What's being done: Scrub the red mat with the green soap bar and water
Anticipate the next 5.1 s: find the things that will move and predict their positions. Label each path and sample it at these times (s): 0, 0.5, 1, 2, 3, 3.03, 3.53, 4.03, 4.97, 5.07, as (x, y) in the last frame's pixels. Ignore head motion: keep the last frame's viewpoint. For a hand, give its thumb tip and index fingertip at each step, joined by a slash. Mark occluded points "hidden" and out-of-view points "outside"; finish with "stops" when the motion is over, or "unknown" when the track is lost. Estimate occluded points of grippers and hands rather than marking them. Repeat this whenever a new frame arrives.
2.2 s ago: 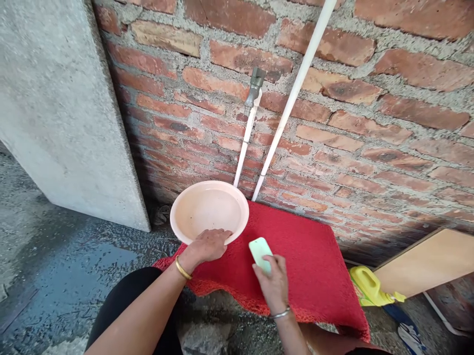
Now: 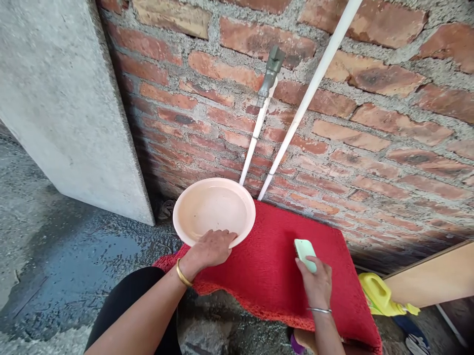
light green soap bar: (306, 255) (282, 238) (277, 233) (264, 227) (274, 223) (279, 224) (299, 239) (296, 246) (347, 283) (353, 288)
right hand: (299, 257)/(304, 257) (278, 244)/(282, 242) (273, 239)/(277, 237) (261, 233)/(264, 230) (270, 229)/(274, 226) (274, 230)/(278, 228) (293, 242)/(299, 242) (292, 250)/(295, 249) unknown

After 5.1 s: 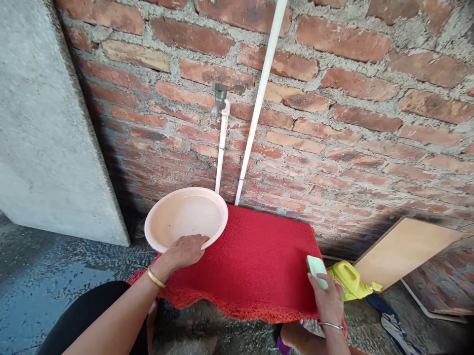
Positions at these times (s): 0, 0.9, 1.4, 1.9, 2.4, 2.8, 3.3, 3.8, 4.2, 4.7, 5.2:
light green soap bar: (318, 271) (299, 271) (329, 286) (342, 289) (310, 263) (297, 244) (320, 251) (302, 242) (295, 234) (250, 217) (262, 217)
right hand: (310, 271)/(314, 274) (294, 275)/(298, 275) (322, 289)/(327, 291) (333, 289)/(339, 294) (305, 264)/(310, 266) (294, 251)/(297, 248) (314, 252)/(318, 253) (300, 248)/(303, 247) (291, 239)/(295, 239) (250, 225)/(252, 222) unknown

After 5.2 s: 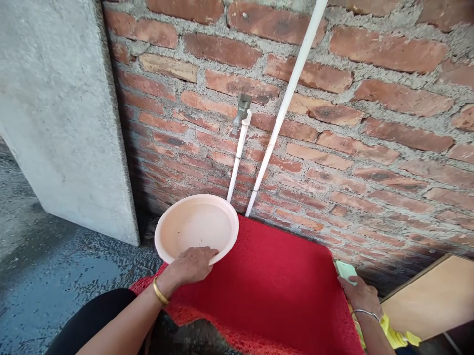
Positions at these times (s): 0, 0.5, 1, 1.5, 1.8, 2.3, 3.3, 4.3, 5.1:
light green soap bar: (274, 233) (286, 234) (347, 269) (249, 237) (267, 244) (329, 281) (339, 312) (353, 345) outside

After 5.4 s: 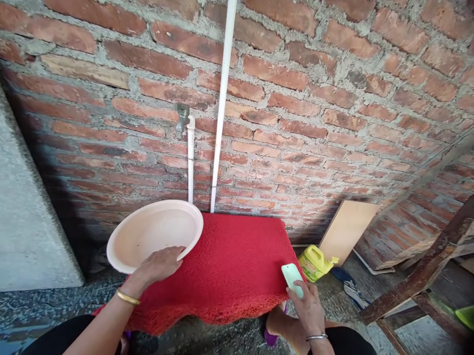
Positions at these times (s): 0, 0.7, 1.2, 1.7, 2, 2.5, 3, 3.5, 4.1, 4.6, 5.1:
light green soap bar: (293, 279) (303, 275) (213, 284) (256, 287) (227, 275) (254, 266) (224, 280) (258, 281) (284, 285) (207, 268) (274, 266)
right hand: (291, 286)/(294, 283) (300, 282)/(303, 279) (213, 297)/(214, 290) (254, 299)/(256, 294) (225, 287)/(228, 282) (252, 273)/(255, 271) (224, 294)/(224, 286) (255, 292)/(257, 287) (277, 294)/(279, 291) (209, 280)/(209, 272) (269, 271)/(273, 269)

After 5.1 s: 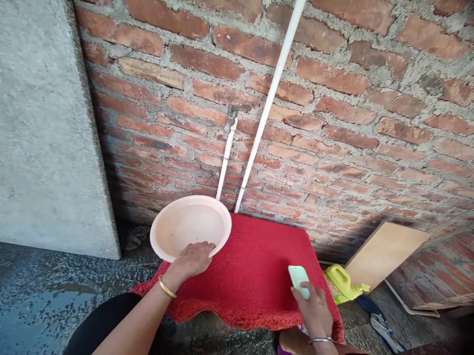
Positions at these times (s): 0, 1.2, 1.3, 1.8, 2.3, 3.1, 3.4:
light green soap bar: (299, 281) (242, 263) (233, 262) (317, 277) (230, 258) (237, 257) (240, 257)
right hand: (294, 286)/(297, 285) (243, 275)/(243, 268) (233, 274)/(233, 266) (312, 281)/(316, 281) (230, 269)/(231, 261) unknown

